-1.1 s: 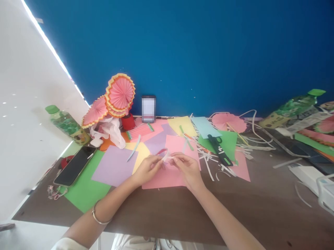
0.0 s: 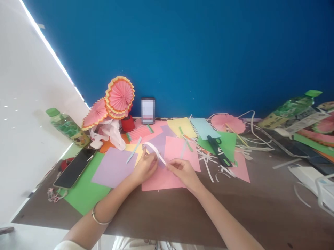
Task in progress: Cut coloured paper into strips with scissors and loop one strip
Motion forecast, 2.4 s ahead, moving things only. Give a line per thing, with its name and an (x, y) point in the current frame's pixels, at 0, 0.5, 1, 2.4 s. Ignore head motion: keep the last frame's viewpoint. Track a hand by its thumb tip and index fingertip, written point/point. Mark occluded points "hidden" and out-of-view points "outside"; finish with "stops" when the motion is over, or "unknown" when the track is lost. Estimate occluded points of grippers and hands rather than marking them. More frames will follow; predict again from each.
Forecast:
roll of white tape: (150, 151) (143, 152) (143, 151) (144, 145)
left hand: (157, 162)/(162, 157) (150, 157)/(156, 149) unknown
right hand: (165, 165)/(166, 168) (167, 169)/(169, 173) (171, 169)/(174, 173) (185, 156)/(183, 156)

